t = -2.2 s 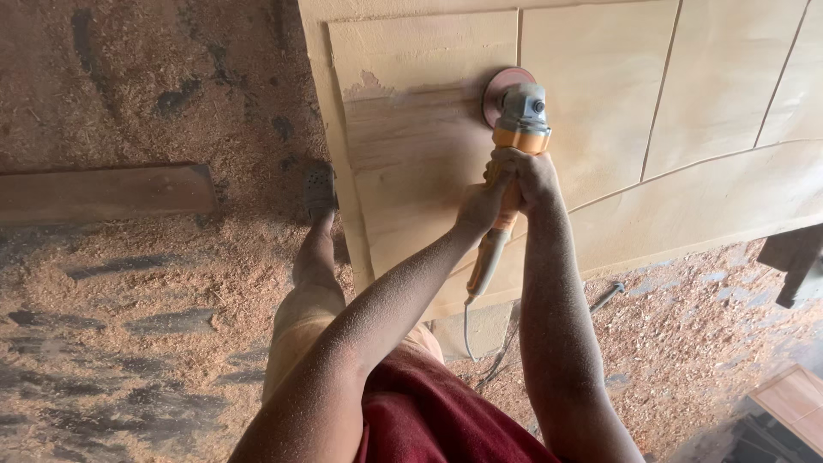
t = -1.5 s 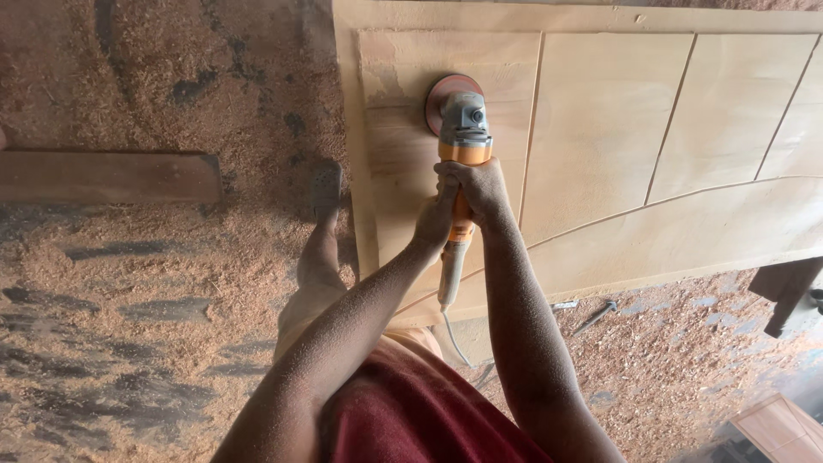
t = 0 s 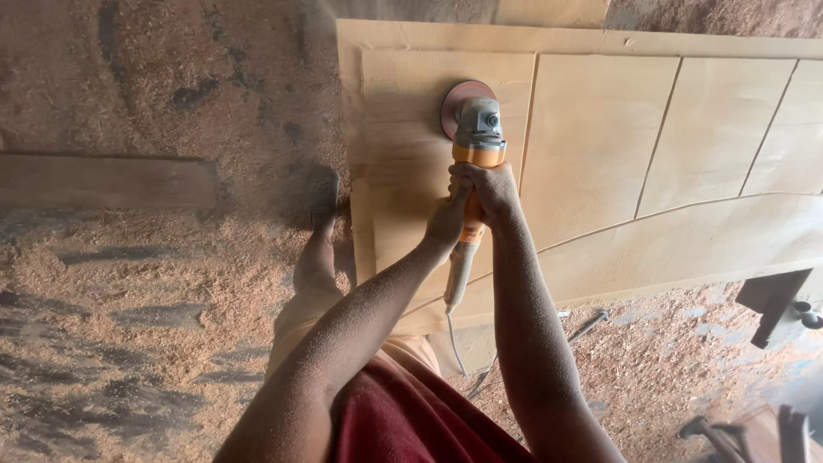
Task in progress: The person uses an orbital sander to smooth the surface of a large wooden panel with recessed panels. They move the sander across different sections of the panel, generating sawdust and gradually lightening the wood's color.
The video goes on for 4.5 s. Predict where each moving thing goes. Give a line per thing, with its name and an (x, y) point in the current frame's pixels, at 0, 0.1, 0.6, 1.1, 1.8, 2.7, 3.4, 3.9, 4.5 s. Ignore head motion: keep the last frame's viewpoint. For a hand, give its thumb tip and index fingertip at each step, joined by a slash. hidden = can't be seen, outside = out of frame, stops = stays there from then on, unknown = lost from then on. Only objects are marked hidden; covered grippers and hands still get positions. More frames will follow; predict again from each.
orange and silver disc sander: (478, 163) (475, 165) (431, 168) (438, 168) (482, 108) (417, 120) (570, 127) (535, 117) (470, 107)
left hand: (464, 180)/(479, 213) (459, 180)/(474, 211) (417, 189)/(441, 211) (432, 190)/(455, 207) (465, 130)/(483, 166) (404, 146)/(428, 155) (558, 147)/(557, 182) (522, 136)/(525, 177) (454, 129)/(475, 163)
right hand: (457, 169)/(459, 168) (450, 168)/(452, 168) (406, 177)/(413, 175) (422, 186)/(431, 179) (460, 113)/(462, 113) (398, 140)/(410, 134) (556, 131)/(553, 125) (515, 123)/(516, 120) (446, 116)/(450, 113)

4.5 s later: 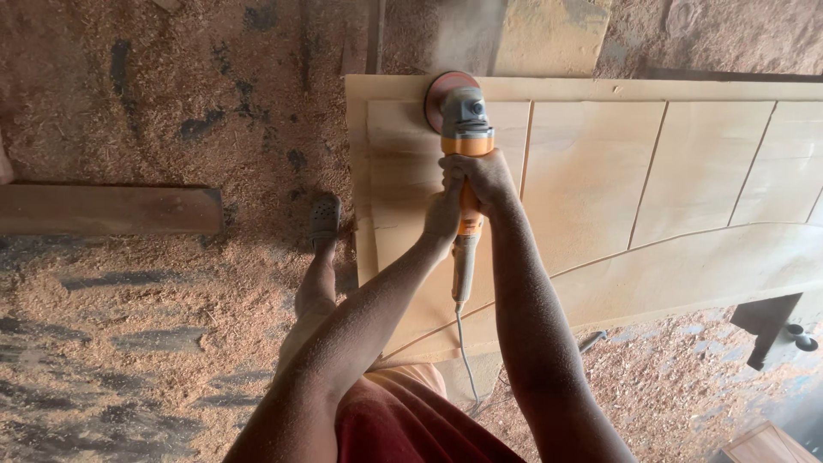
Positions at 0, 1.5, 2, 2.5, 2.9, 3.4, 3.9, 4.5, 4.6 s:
orange and silver disc sander: (468, 153) (533, 192) (446, 217) (458, 207) (402, 235) (411, 233) (417, 248) (457, 264) (449, 272)
left hand: (453, 172)/(473, 202) (519, 210)/(519, 239) (451, 232)/(467, 248) (444, 222)/(462, 248) (397, 251)/(422, 268) (409, 252)/(429, 274) (406, 268)/(425, 289) (450, 284)/(453, 306) (442, 286)/(450, 307)
right hand: (446, 163)/(450, 159) (516, 197)/(515, 191) (430, 234)/(439, 224) (438, 215)/(443, 210) (387, 251)/(395, 243) (393, 251)/(402, 245) (400, 260)/(406, 254) (436, 273)/(436, 267) (428, 281)/(429, 271)

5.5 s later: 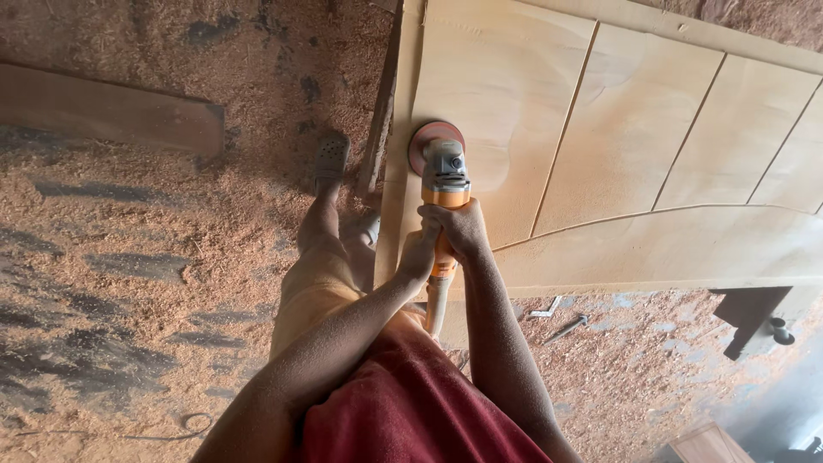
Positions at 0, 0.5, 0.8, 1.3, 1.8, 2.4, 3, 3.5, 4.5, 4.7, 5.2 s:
orange and silver disc sander: (445, 205) (504, 215) (463, 208) (501, 149) (461, 146) (490, 102) (478, 207) (512, 422) (375, 84) outside (370, 70)
left hand: (431, 217)/(448, 243) (490, 230)/(486, 257) (448, 222)/(459, 251) (486, 163)/(487, 201) (447, 165)/(466, 195) (476, 128)/(481, 168) (444, 235)/(443, 260) (299, 386)/(312, 369) (311, 40)/(308, 90) outside (336, 44)/(328, 80)
right hand: (422, 209)/(426, 206) (489, 215)/(489, 208) (443, 214)/(448, 205) (480, 149)/(481, 145) (440, 154)/(447, 147) (470, 107)/(468, 104) (468, 201)/(471, 198) (503, 407)/(517, 392) (382, 41)/(399, 60) outside (384, 32)/(385, 62)

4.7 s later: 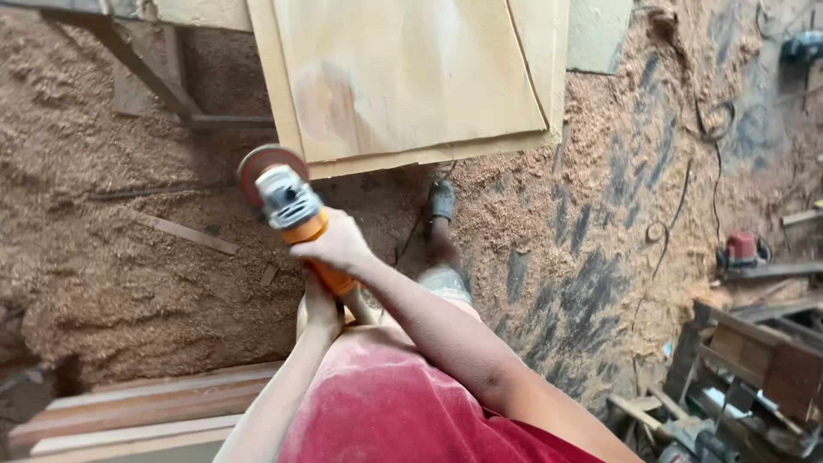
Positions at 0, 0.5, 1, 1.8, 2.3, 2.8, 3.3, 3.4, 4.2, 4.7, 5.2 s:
orange and silver disc sander: (309, 233) (381, 190) (495, 177) (509, 162) (503, 155) (461, 154) (464, 143) (473, 140) (519, 95) (426, 148) (480, 166)
left hand: (302, 267)/(323, 250) (369, 212)/(387, 207) (486, 195)/(493, 210) (500, 179)/(508, 198) (489, 171)/(493, 193) (452, 174)/(465, 180) (456, 161)/(470, 180) (463, 156)/(477, 178) (508, 117)/(507, 150) (428, 175)/(438, 169) (471, 183)/(478, 201)
right hand: (292, 250)/(299, 225) (367, 200)/(380, 189) (484, 178)/(488, 174) (498, 164)/(500, 160) (489, 154)/(491, 154) (452, 164)/(458, 156) (452, 149)/(457, 147) (458, 147)/(462, 145) (508, 94)/(509, 92) (422, 157)/(427, 147) (464, 167)/(469, 163)

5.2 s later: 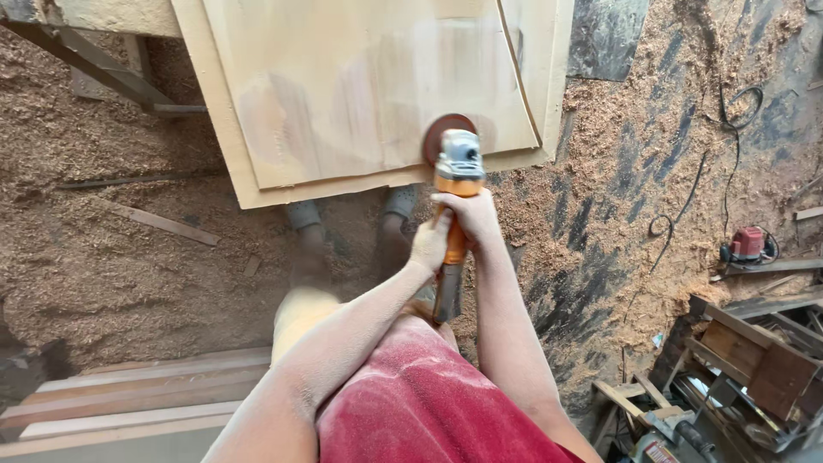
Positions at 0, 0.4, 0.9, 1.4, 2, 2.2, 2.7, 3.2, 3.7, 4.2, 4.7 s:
orange and silver disc sander: (458, 192) (406, 202) (478, 190) (330, 190) (353, 209) (305, 192) (283, 155) (291, 108) (274, 53) (322, 88) (271, 164)
left hand: (447, 210)/(457, 225) (405, 222)/(421, 221) (469, 208)/(475, 224) (327, 214)/(354, 227) (349, 229)/(364, 247) (294, 216)/(326, 236) (277, 182)/(316, 195) (282, 129)/(323, 156) (272, 78)/(312, 117) (317, 113)/(344, 146) (284, 190)/(328, 196)
right hand: (436, 198)/(444, 190) (393, 222)/(404, 206) (462, 197)/(467, 188) (301, 207)/(317, 199) (315, 214)/(327, 212) (278, 208)/(295, 199) (255, 172)/(270, 163) (261, 119)/(278, 115) (234, 61)/(254, 57) (289, 94)/(302, 93) (227, 191)/(243, 171)

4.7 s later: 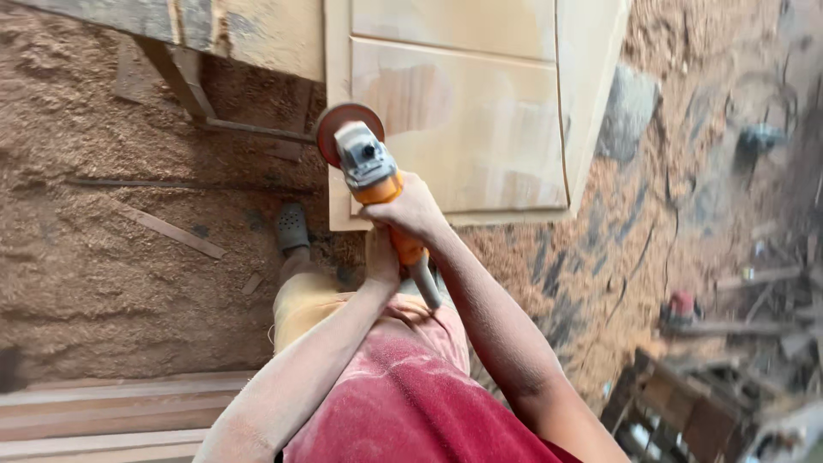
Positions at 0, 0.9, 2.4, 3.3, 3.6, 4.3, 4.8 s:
orange and silver disc sander: (381, 194) (431, 209) (423, 129) (405, 186) (423, 131) (421, 135) (453, 74)
left hand: (377, 217)/(404, 225) (451, 213)/(461, 196) (441, 136)/(464, 117) (435, 177)/(443, 163) (441, 142)/(460, 121) (447, 143)/(462, 130) (476, 90)/(498, 95)
right hand: (365, 214)/(371, 198) (441, 240)/(438, 221) (427, 162)/(422, 147) (412, 212)/(402, 195) (425, 167)/(419, 151) (423, 168)/(415, 153) (449, 108)/(440, 95)

